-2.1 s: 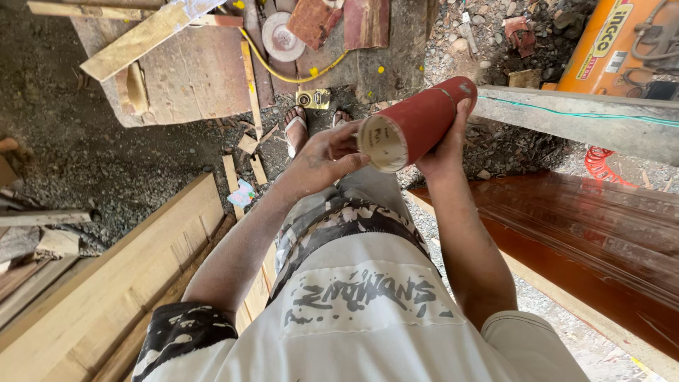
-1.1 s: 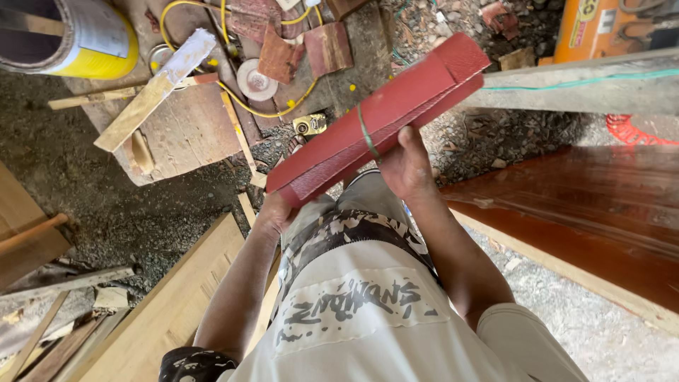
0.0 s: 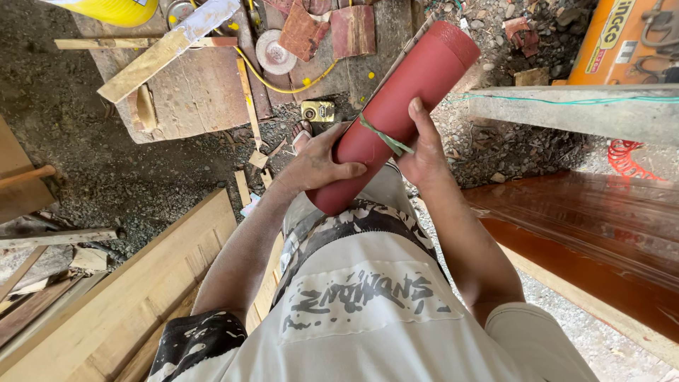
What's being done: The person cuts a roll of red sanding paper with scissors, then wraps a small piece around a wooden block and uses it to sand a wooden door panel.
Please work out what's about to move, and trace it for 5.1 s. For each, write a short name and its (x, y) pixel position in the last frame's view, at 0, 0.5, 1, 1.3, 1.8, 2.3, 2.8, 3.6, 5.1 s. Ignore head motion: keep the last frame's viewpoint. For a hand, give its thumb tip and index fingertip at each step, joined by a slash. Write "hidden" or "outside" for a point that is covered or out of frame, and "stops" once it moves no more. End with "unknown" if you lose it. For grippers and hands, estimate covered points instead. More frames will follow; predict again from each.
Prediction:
red sandpaper roll: (395, 117) (414, 91) (422, 100) (428, 99) (445, 105) (459, 105) (456, 109) (454, 120) (374, 88)
green tie string: (384, 136) (395, 133) (395, 131) (398, 132) (400, 133) (402, 130) (410, 135) (373, 135) (216, 80)
left hand: (363, 170)/(359, 124) (391, 151)/(366, 132) (392, 147)/(371, 132) (400, 151)/(375, 140) (397, 147)/(395, 133) (411, 150)/(392, 138) (404, 151)/(399, 148) (245, 103)/(260, 125) (337, 121)/(334, 91)
right hand: (419, 104)/(403, 92) (411, 99)/(406, 88) (409, 105)/(421, 90) (410, 110)/(431, 93) (422, 112)/(450, 99) (435, 111)/(454, 102) (434, 112)/(463, 101) (466, 115)/(475, 101) (384, 111)/(405, 87)

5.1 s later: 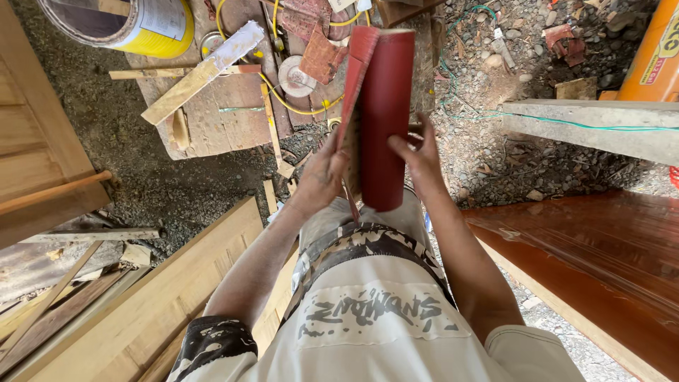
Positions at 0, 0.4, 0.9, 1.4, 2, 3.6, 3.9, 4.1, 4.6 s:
red sandpaper roll: (382, 117) (359, 123) (348, 123) (370, 117) (361, 102) (378, 111) (397, 119) (394, 113) (328, 56)
red sandpaper roll: hidden hidden hidden hidden hidden (291, 25) outside outside (234, 140)
left hand: (342, 150)/(341, 120) (323, 151)/(321, 124) (292, 157)/(306, 147) (271, 140)/(263, 127) (279, 93)/(267, 102) outside outside (114, 20)/(105, 19) (223, 183)/(224, 170)
right hand: (392, 139)/(418, 112) (359, 136)/(397, 105) (342, 146)/(390, 93) (386, 128)/(404, 84) (364, 117)/(386, 72) (391, 137)/(408, 93) (406, 146)/(431, 105) (403, 142)/(433, 99) (372, 65)/(372, 34)

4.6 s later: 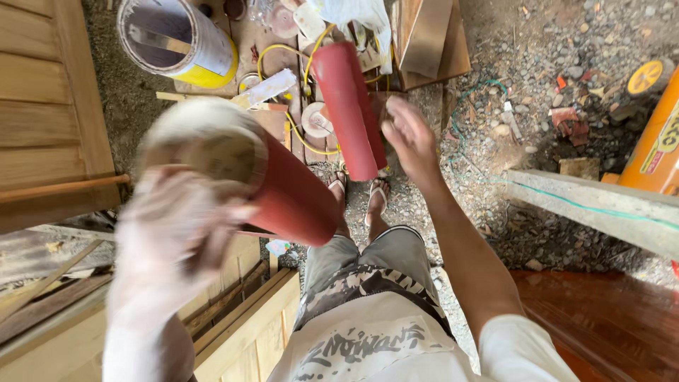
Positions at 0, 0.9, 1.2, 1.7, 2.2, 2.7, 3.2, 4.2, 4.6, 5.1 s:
red sandpaper roll: (348, 109) (325, 114) stops
red sandpaper roll: (255, 175) (309, 195) (263, 213) (283, 190) (327, 208) (331, 234) (314, 272) (303, 307) (275, 245) (256, 289)
orange-handled scissors: hidden hidden hidden hidden hidden hidden outside outside (410, 34) (335, 211)
left hand: (237, 208)/(241, 198) (304, 245)/(295, 225) (250, 271)/(263, 250) (283, 227)/(265, 237) (337, 233)/(325, 226) (332, 249)/(316, 231) (282, 270)/(265, 266) (253, 358)/(253, 357) (245, 337)/(244, 336) (235, 355)/(235, 346)
right hand: (384, 125)/(388, 99) (349, 217)/(353, 200) (300, 221)/(301, 205) (322, 183)/(323, 160) (399, 65)/(392, 56) outside outside outside (422, 80)/(417, 72) (321, 252)/(325, 233)

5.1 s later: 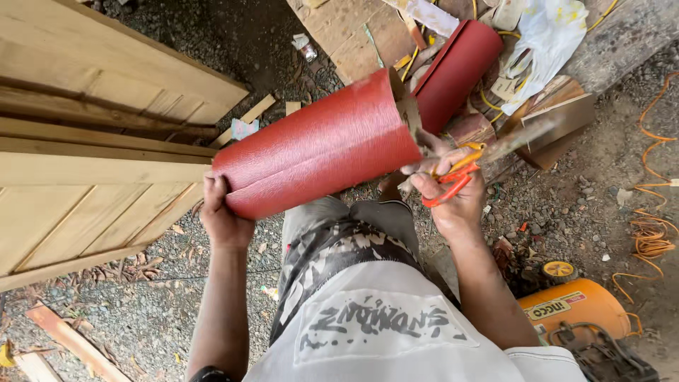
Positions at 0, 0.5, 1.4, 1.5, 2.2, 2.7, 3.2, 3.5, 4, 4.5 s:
red sandpaper roll: (315, 143) (279, 168) (321, 150) (320, 151) (317, 128) (348, 145) (365, 136) (364, 136) (363, 131) (316, 130)
orange-handled scissors: (477, 159) (348, 187) (429, 164) (430, 169) (385, 177) (381, 187) (401, 179) (409, 175) (404, 171) (400, 205)
left hand: (218, 174)/(220, 167) (199, 211)/(209, 207) (240, 180)/(256, 171) (244, 177)/(256, 169) (278, 200)/(284, 184) (302, 210)/(314, 198) (318, 200)/(336, 190) (326, 194)/(339, 184) (336, 185)/(345, 173) (203, 101)/(231, 101)
right hand: (416, 175)/(441, 165) (342, 181)/(347, 163) (400, 163)/(408, 163) (402, 166)/(409, 168) (354, 178)/(360, 183) (347, 184)/(349, 188) (366, 175)/(367, 174) (371, 165)/(375, 171) (368, 165)/(370, 166) (359, 207)/(374, 202)

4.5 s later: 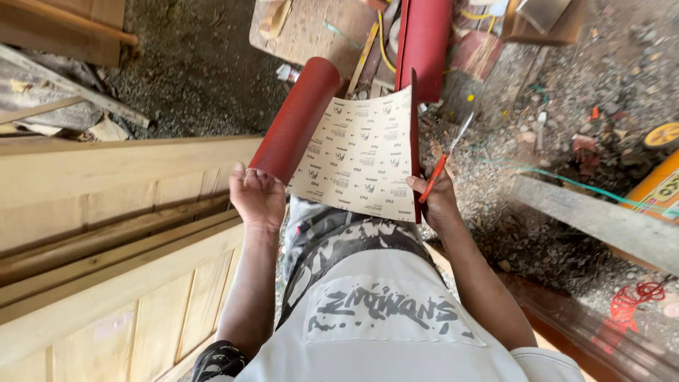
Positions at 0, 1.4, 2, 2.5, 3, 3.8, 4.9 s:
red sandpaper roll: (334, 138) (316, 129) (303, 87) (313, 103) (319, 109) (317, 115) (320, 118)
orange-handled scissors: (443, 159) (348, 154) (429, 209) (416, 206) (391, 208) (375, 199) (358, 187)
left hand: (239, 166)/(259, 155) (316, 146)/(316, 136) (267, 97)/(277, 83) (292, 116)/(296, 113) (296, 110)/(296, 107) (292, 126)/(295, 117) (291, 153)/(306, 145)
right hand: (407, 181)/(419, 169) (337, 184)/(360, 156) (422, 231)/(422, 217) (407, 224)/(414, 220) (394, 221)/(398, 231) (372, 209)/(382, 225) (360, 189)/(358, 213)

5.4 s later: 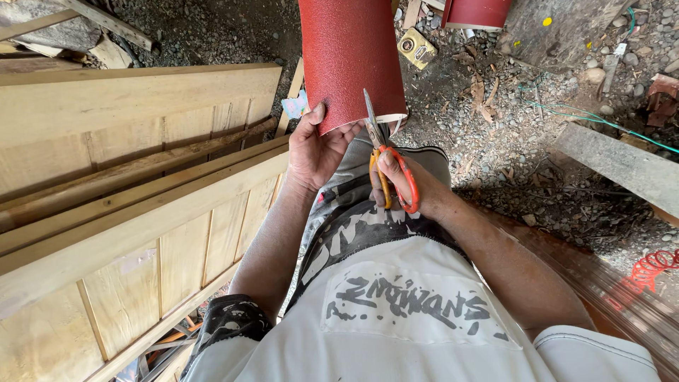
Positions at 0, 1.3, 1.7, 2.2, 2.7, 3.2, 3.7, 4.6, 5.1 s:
red sandpaper roll: (352, 55) (351, 71) (352, 74) (347, 75) (352, 73) (355, 79) (358, 73) (353, 71) (352, 68)
orange-handled scissors: (383, 151) (382, 160) (381, 156) (373, 149) (381, 143) (380, 139) (385, 139) (385, 129) (382, 122)
left hand: (318, 107)/(334, 93) (328, 121)/(339, 111) (327, 123)/(338, 113) (319, 122)/(332, 112) (330, 123)/(344, 123) (337, 132)/(345, 136) (345, 114)/(353, 114) stops
right hand: (386, 154)/(379, 180) (373, 161)/(380, 190) (374, 157)/(378, 191) (374, 144)/(368, 183) (374, 142)/(370, 173) (387, 131)/(375, 166) (382, 133)/(384, 170) (380, 126)/(384, 160) (380, 125)/(376, 147)

